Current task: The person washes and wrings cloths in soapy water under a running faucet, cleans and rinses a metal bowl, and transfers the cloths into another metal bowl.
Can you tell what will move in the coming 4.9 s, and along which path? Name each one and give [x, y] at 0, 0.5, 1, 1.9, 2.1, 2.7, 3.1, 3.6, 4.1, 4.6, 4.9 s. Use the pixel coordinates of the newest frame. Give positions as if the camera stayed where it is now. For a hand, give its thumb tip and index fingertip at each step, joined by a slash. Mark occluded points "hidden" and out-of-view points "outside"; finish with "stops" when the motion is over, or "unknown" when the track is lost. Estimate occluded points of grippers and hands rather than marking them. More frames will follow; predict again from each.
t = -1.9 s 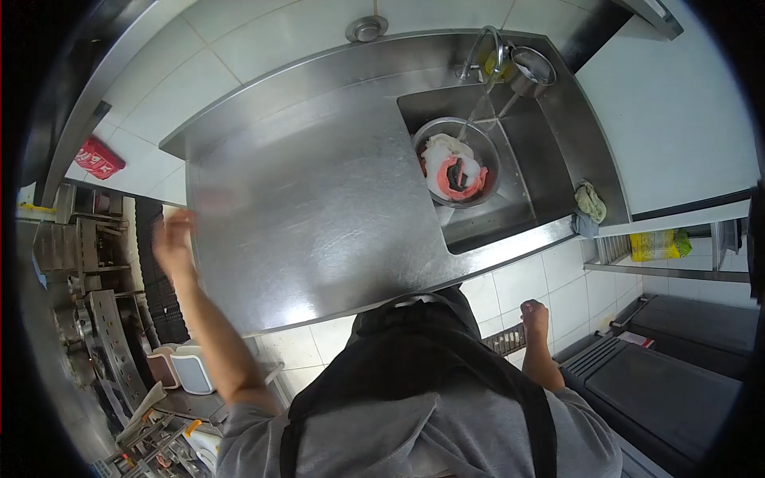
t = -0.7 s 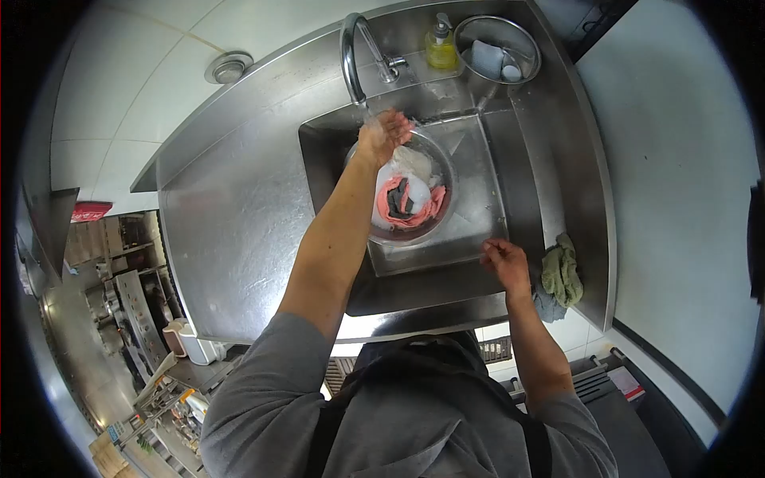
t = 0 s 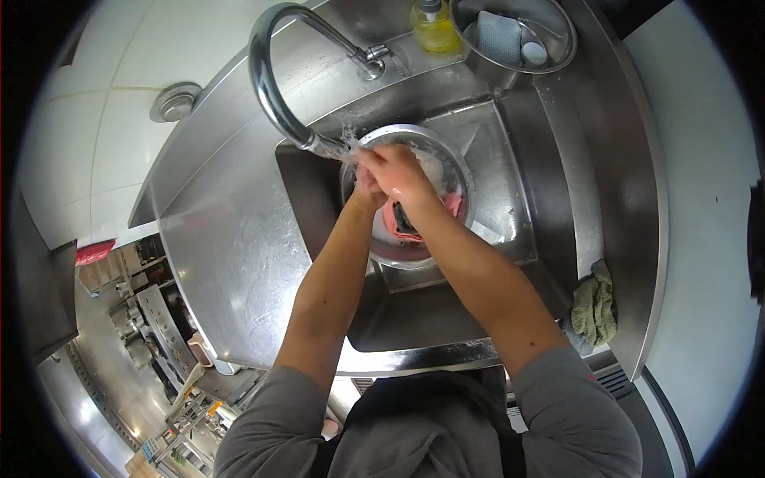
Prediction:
large round metal bowl: [406, 196] [407, 198] [422, 202] [421, 202] [420, 200] stops
pink cloth: [400, 229] [433, 232] [440, 214] [450, 223] [445, 213] [443, 208] [441, 200] [441, 200] [441, 200] [441, 200] [434, 206]
dark gray cloth: [403, 219] [403, 219] [403, 219] [403, 219] [403, 219] [403, 219] [403, 219] [403, 219] [403, 219] [403, 219] [426, 181]
dark red cloth: hidden hidden hidden hidden [462, 186] [462, 186] [462, 186] [443, 167] [375, 176] [373, 181] hidden
off-white cloth: [427, 167] [427, 167] [427, 167] [415, 173] [421, 173] [415, 202] [418, 183] [399, 207] [402, 156] hidden hidden
left hand: [395, 156]/[404, 148] [410, 201]/[400, 192] [409, 188]/[396, 173] [446, 202]/[449, 168] [420, 182]/[406, 159] [410, 175]/[405, 183] [441, 223]/[443, 197] [425, 173]/[411, 167] [411, 192]/[417, 174] [429, 191]/[426, 183] [403, 195]/[407, 175]
right hand: [358, 149]/[365, 158] [465, 205]/[475, 206] [481, 214]/[489, 214] [481, 216]/[487, 218] [478, 216]/[485, 218] [479, 217]/[487, 215] [478, 218]/[486, 216] [471, 213]/[478, 215] stops

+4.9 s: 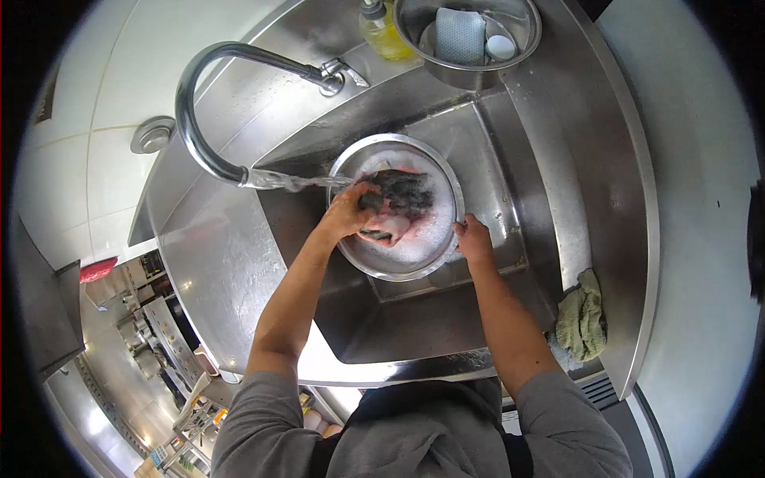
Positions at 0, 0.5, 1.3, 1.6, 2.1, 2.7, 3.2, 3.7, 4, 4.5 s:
dark gray cloth: [398, 192] [391, 175] [381, 179] [364, 179] [278, 224] [286, 216] [300, 222] [286, 222] [286, 225] [284, 235]
left hand: [373, 209]/[377, 187] [404, 215]/[396, 177] [375, 193]/[370, 179] [367, 167]/[364, 154] [290, 192]/[291, 176] [323, 178]/[330, 167] [324, 183]/[326, 177] [310, 180]/[313, 182] [311, 172]/[313, 170] [286, 166]/[290, 165]
right hand: [454, 221]/[461, 219] [455, 220]/[464, 221] [457, 226]/[465, 225] [457, 218]/[468, 206] [311, 180]/[320, 153] [332, 156]/[342, 146] [355, 192]/[358, 189] [349, 193]/[359, 189] [331, 227]/[337, 221] [339, 253]/[349, 247]

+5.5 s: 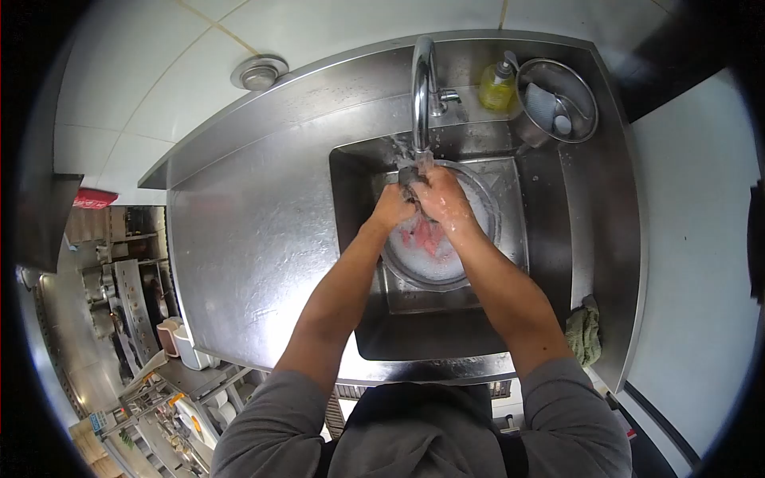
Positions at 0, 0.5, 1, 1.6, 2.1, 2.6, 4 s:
pink cloth: [427, 237] [431, 227] [434, 219] [437, 199] [451, 206] [435, 201] [433, 197]
dark gray cloth: [410, 180] [448, 195] [487, 216] [469, 234] stops
left hand: [417, 203]/[417, 185] [448, 183]/[456, 190] [428, 241]/[426, 229] [436, 174]/[429, 169] [445, 203]/[454, 191] [428, 181]/[428, 171] [437, 186]/[441, 171]
right hand: [416, 178]/[417, 162] [433, 194]/[445, 194] [508, 202]/[515, 198] [488, 251]/[500, 245] [469, 190]/[467, 192] [448, 178]/[448, 178] [432, 191]/[432, 184]

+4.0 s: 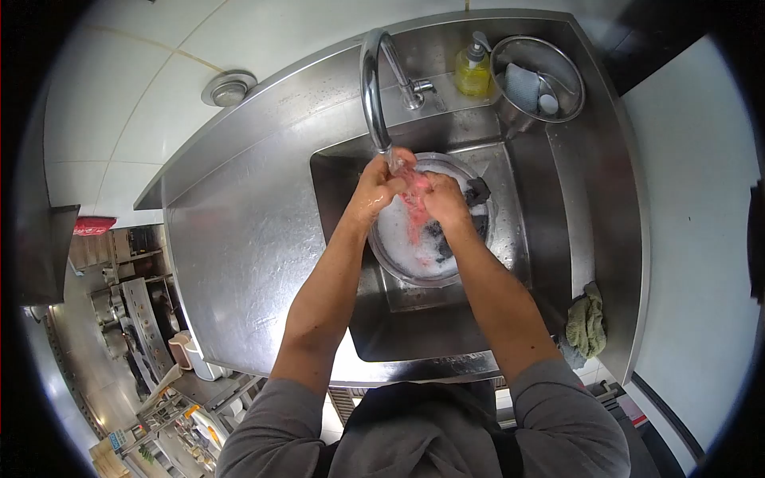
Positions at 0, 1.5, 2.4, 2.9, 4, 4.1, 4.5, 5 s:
pink cloth: [414, 194] [414, 192] [422, 245] stops
dark red cloth: hidden [429, 246] [432, 207] [402, 199] [426, 212] [422, 209] [420, 207] [428, 193]
left hand: [416, 183]/[418, 166] [402, 202]/[407, 208] [429, 192]/[428, 183] [398, 182]/[416, 180] [413, 209]/[411, 199] [406, 216]/[401, 197] [425, 204]/[430, 193] [423, 172]/[431, 174]
right hand: [413, 187]/[414, 180] [429, 221]/[437, 210] [444, 201]/[445, 201] [417, 189]/[419, 188] [459, 185]/[451, 182] [432, 187]/[433, 185] [425, 184]/[425, 184] [407, 190]/[410, 198]

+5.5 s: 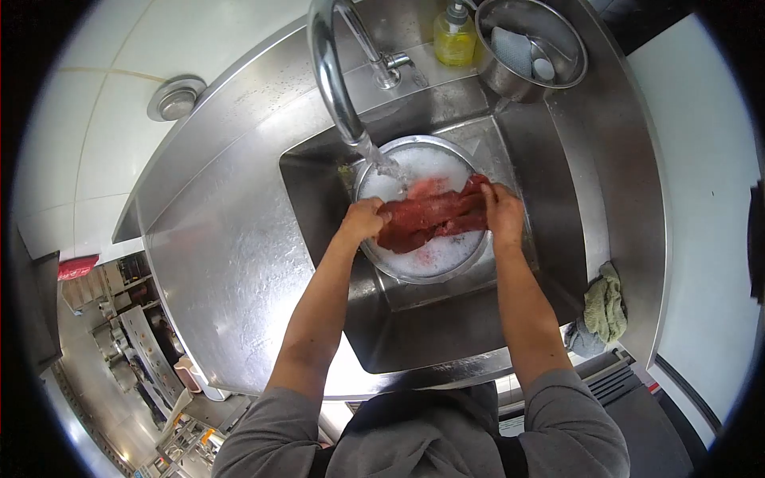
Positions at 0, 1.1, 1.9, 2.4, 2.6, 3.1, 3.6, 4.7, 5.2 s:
off-white cloth: hidden [420, 227] [413, 191] [408, 188] [410, 183] [396, 174] [399, 193] [490, 189] [422, 219]
left hand: [390, 216]/[382, 212] [418, 224]/[413, 213] [418, 202]/[406, 185] [390, 214]/[388, 198] [386, 184]/[385, 176] [393, 158]/[393, 154] [387, 162]/[390, 158] [415, 173]/[415, 161] [412, 194]/[428, 193]
right hand: [485, 186]/[490, 185] [432, 249]/[434, 222] [437, 212]/[441, 190] [430, 180]/[436, 169] [437, 165]/[443, 151] [398, 205]/[401, 197] [416, 161]/[417, 156] [588, 171]/[567, 148] [429, 184]/[432, 186]

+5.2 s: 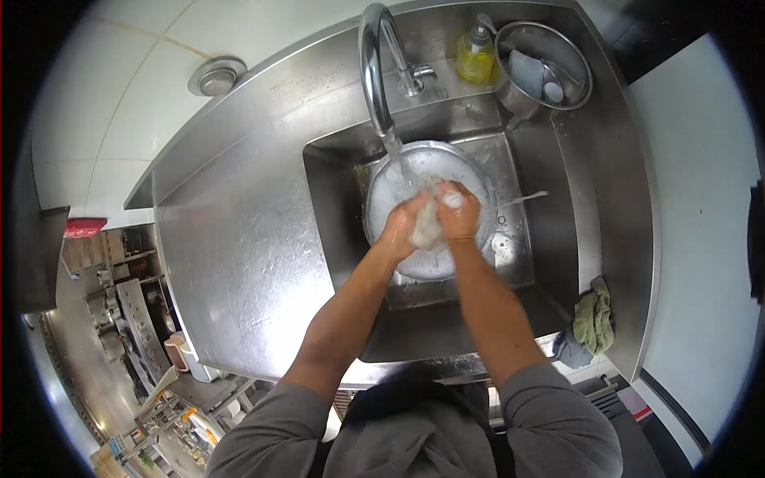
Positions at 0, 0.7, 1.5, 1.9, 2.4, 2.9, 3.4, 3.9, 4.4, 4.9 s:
pink cloth: hidden [429, 189] [425, 251] [439, 239] [461, 219] [463, 212] [465, 207] [382, 205] hidden hidden
off-white cloth: [429, 220] [413, 245] [443, 201] [455, 182] [418, 229] [423, 224] [427, 221] [424, 225] [416, 187] [387, 194]
left hand: [423, 193]/[437, 195] [412, 198]/[407, 196] [426, 240]/[418, 227] [417, 222]/[417, 215] [419, 231]/[411, 218] [410, 209]/[407, 204] [408, 205]/[404, 202] [436, 190]/[426, 183] [417, 183]/[415, 177] [368, 173]/[371, 181]
right hand: [439, 186]/[442, 188] [430, 214]/[437, 204] [435, 251]/[435, 247] [440, 217]/[448, 211] [461, 235]/[464, 224] [441, 227]/[442, 222] [450, 228]/[452, 215] [434, 243]/[436, 238] [428, 207]/[440, 169] [403, 164]/[409, 157]

